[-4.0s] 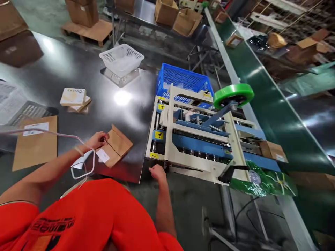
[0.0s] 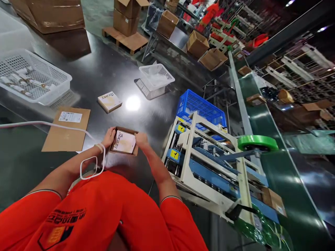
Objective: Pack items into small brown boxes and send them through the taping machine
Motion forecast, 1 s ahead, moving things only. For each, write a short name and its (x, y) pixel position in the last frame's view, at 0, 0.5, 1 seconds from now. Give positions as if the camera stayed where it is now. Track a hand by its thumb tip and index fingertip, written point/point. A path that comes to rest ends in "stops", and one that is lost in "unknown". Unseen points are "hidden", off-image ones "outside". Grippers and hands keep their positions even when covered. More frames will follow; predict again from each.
left hand: (114, 130)/(117, 128) (129, 139)/(128, 138) (122, 144)/(121, 142)

